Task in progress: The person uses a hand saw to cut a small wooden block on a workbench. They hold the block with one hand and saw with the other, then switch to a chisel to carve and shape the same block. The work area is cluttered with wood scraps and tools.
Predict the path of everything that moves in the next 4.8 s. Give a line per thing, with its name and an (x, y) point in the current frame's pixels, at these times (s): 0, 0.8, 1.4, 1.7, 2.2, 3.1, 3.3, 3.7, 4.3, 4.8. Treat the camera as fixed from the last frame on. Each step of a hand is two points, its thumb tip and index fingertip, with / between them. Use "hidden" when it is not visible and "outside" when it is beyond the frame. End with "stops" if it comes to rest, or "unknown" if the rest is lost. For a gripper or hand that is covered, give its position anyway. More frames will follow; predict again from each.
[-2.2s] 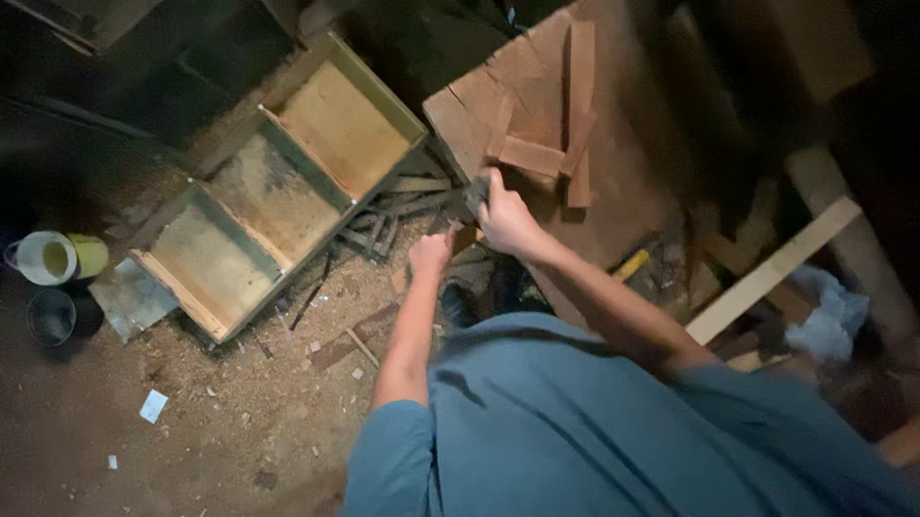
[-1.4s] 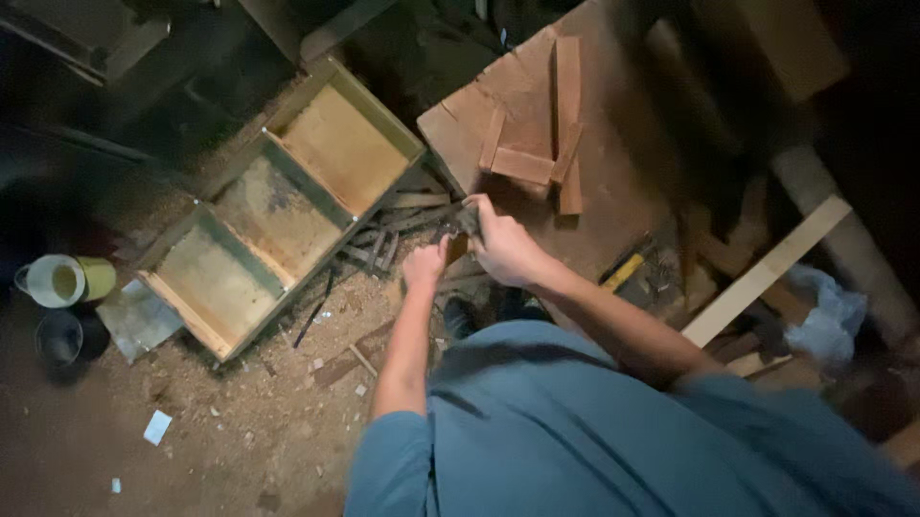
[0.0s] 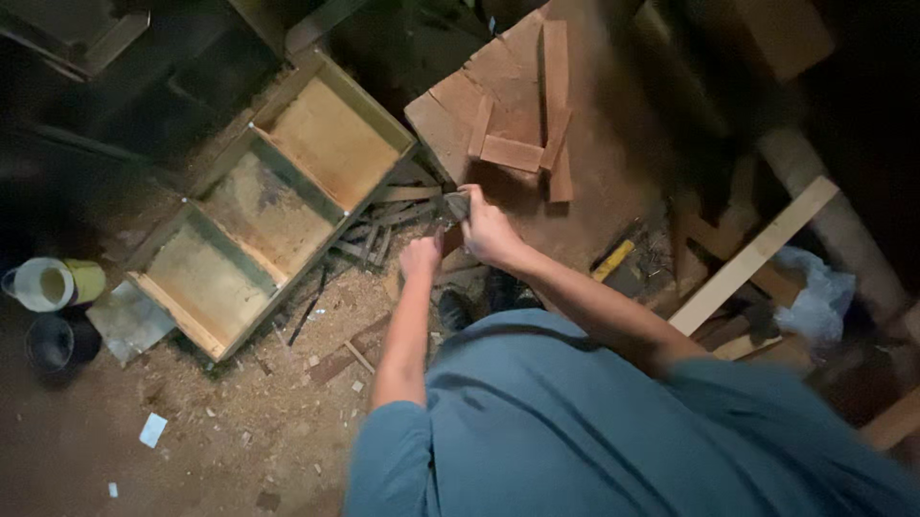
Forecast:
hand saw: (457, 205) (468, 225) (475, 226) (475, 232) (477, 234) (485, 225) (483, 221) (482, 213) (479, 209) (487, 222)
left hand: (443, 230)/(433, 248) (443, 231)/(434, 249) (443, 230)/(433, 248) (444, 234)/(434, 253) (443, 233)/(432, 254) (451, 238)/(441, 257) (450, 237)/(439, 248) (449, 239)/(435, 251) (447, 258)/(427, 235) (441, 251)/(433, 249)
right hand: (468, 215)/(469, 182) (472, 236)/(469, 203) (480, 239)/(477, 204) (487, 249)/(500, 225) (491, 253)/(500, 228) (491, 231)/(495, 232) (492, 232)/(495, 234) (490, 225)/(485, 224) (479, 215)/(478, 211) (489, 235)/(488, 231)

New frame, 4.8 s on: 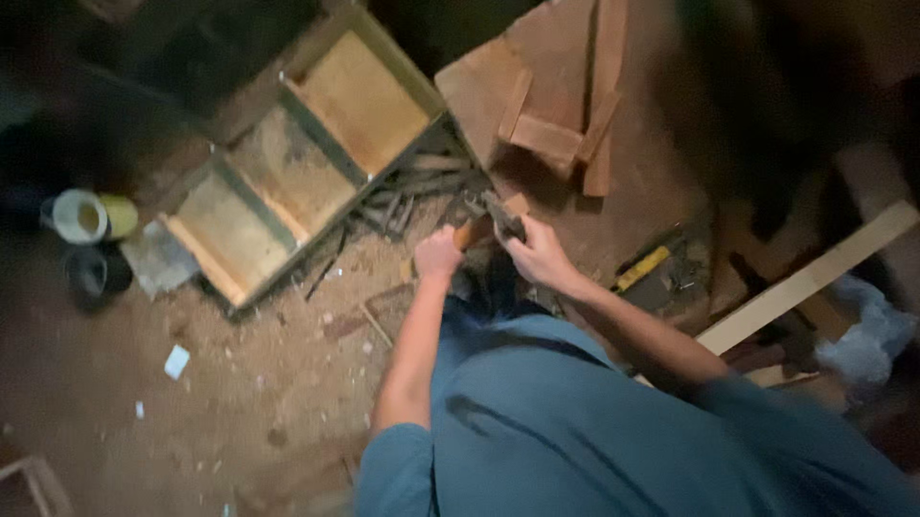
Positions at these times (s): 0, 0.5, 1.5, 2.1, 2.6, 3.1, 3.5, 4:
hand saw: (503, 218) (500, 211) (515, 233) (489, 211) (499, 202) (487, 209) (503, 210) (491, 226)
left hand: (456, 240)/(449, 237) (456, 246)/(444, 236) (457, 249)/(443, 233) (450, 240)/(444, 238) (456, 242)/(450, 210) (464, 235)/(452, 230) stops
right hand: (503, 232)/(503, 227) (500, 225)/(501, 220) (525, 251)/(529, 245) (499, 229)/(503, 211) (501, 209)/(500, 194) (490, 221)/(492, 206) (509, 230)/(513, 211) (492, 228)/(499, 210)

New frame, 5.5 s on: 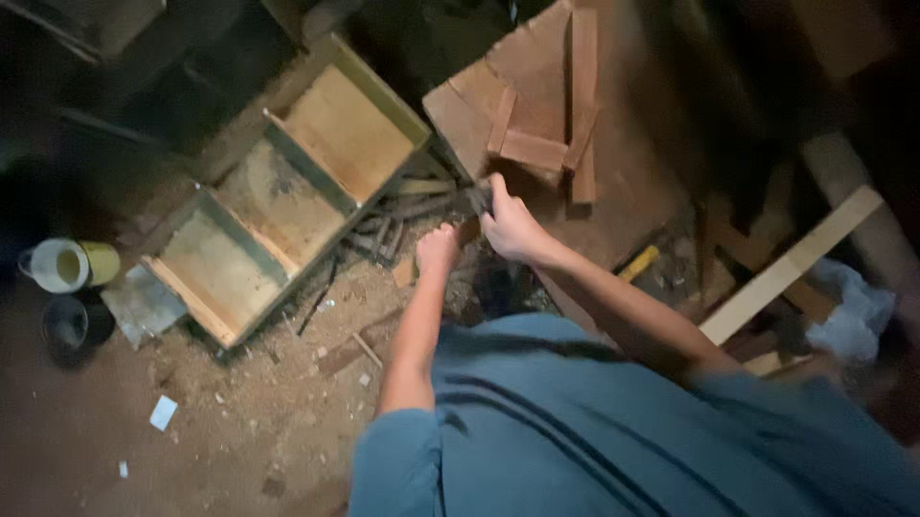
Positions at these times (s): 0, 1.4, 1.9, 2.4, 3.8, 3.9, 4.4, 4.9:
hand saw: (480, 198) (500, 220) (498, 208) (497, 208) (497, 226) (496, 224) (498, 229) (500, 221)
left hand: (450, 237)/(444, 234) (446, 225)/(441, 223) (453, 221)/(442, 230) (461, 241)/(445, 233) (443, 234)/(443, 225) (442, 234)/(443, 225) (455, 235)/(444, 234) (463, 223)/(457, 229)
right hand: (495, 220)/(497, 196) (499, 226)/(491, 193) (507, 222)/(493, 188) (504, 225)/(502, 196) (506, 250)/(517, 255) (506, 251)/(517, 256) (504, 250)/(517, 255) (501, 248)/(512, 249)

